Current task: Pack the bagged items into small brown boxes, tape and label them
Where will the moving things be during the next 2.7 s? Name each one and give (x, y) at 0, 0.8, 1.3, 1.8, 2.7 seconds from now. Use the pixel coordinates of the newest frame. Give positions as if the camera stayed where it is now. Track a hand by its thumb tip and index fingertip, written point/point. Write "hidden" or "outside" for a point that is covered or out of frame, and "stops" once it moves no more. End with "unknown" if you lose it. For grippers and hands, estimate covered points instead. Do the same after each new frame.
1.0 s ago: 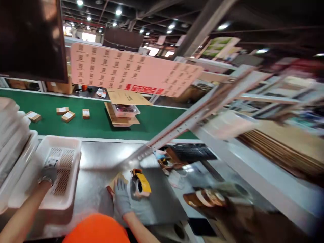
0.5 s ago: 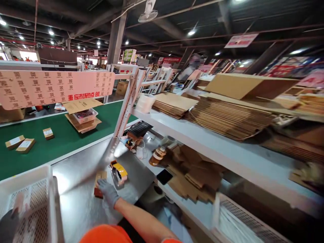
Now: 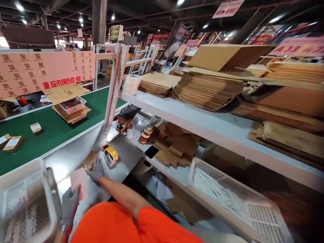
small brown cardboard box: (91, 161) (100, 159) (103, 162) stops
white shipping label: (78, 183) (97, 180) (108, 166) (113, 169) (103, 162)
left hand: (80, 182)/(76, 198) (102, 180)/(99, 195) (110, 169)/(108, 176) (111, 166)/(115, 173) unknown
right hand: (87, 171)/(91, 165) (100, 169)/(99, 165) (111, 164)/(108, 170) (116, 164)/(114, 165) (114, 168)/(112, 172)

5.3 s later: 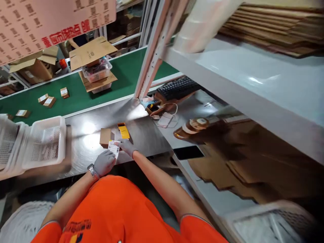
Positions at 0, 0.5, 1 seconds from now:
white shipping label: (114, 150) (107, 137) (105, 136)
left hand: (114, 159)/(114, 163) (111, 145)/(113, 143) (110, 153)/(113, 149)

